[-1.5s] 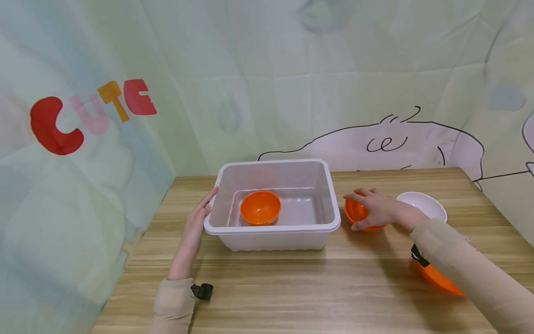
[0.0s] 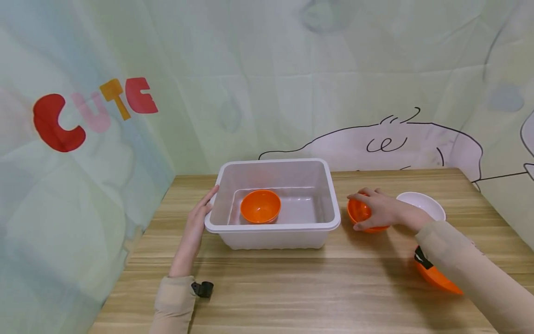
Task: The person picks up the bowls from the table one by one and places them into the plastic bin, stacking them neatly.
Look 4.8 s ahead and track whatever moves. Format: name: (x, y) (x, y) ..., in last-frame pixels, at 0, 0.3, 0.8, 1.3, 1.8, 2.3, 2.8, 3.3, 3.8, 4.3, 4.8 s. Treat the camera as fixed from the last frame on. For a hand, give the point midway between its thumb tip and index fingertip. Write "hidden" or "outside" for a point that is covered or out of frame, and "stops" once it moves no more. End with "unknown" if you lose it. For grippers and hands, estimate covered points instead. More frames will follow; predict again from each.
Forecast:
small orange bowl: (368, 213) (369, 213) (371, 210) (373, 205) (374, 202) (375, 199) (375, 196) (374, 189) (371, 186) (368, 184) (363, 182)
right hand: (339, 211) (339, 212) (342, 208) (343, 202) (344, 199) (345, 196) (345, 193) (345, 189) (342, 186) (339, 184) (335, 182)

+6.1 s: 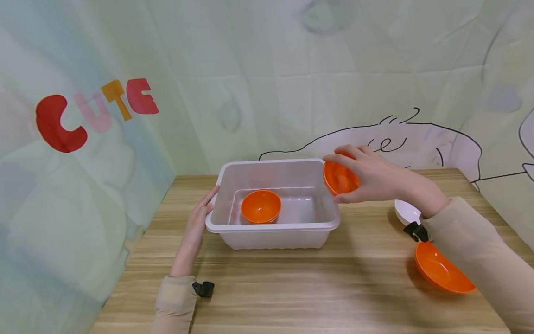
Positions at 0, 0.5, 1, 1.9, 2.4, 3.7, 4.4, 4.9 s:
small orange bowl: (347, 176) (341, 174) (336, 172) (329, 171) (326, 170) (312, 168) (303, 170) (296, 171)
right hand: (319, 179) (314, 178) (308, 178) (302, 176) (299, 175) (285, 174) (277, 177) (270, 178)

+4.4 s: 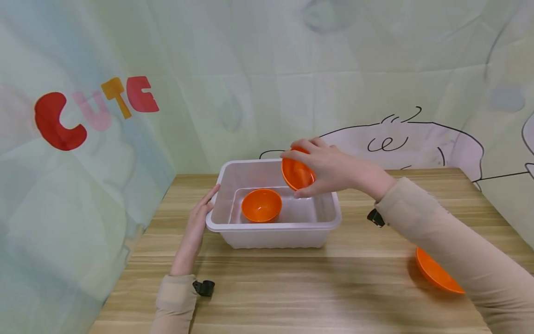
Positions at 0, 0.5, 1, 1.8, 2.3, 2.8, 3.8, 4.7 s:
small orange bowl: (305, 169) (298, 170) (293, 170) (285, 175) (281, 178) (280, 179) (276, 178) (270, 175)
right hand: (278, 176) (271, 177) (266, 178) (260, 182) (256, 182) (255, 183) (251, 183) (245, 181)

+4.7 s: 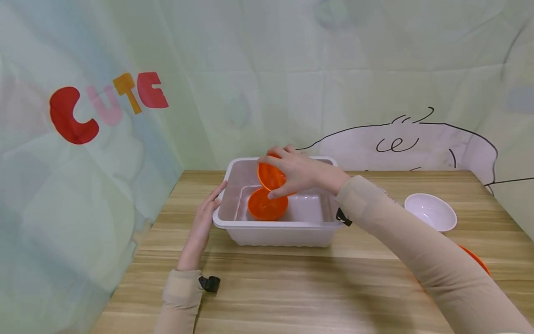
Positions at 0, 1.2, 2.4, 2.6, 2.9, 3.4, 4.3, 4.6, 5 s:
small orange bowl: (279, 173) (270, 179) (268, 193) (267, 194) (268, 196) (268, 198) stops
right hand: (254, 179) (246, 184) (243, 198) (242, 199) (242, 203) stops

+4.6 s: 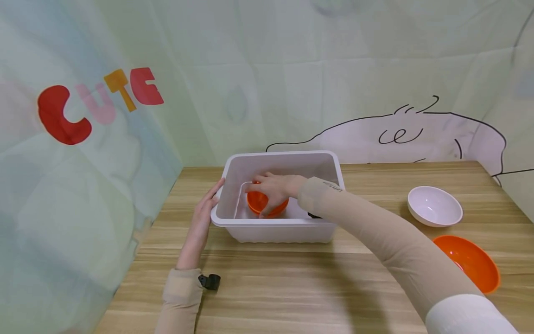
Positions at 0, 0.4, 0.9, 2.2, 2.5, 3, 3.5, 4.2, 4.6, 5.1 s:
right hand: (242, 204) (242, 204) (240, 202) (242, 189) (242, 186) (246, 188) (257, 190) (269, 188) (278, 189) (288, 192)

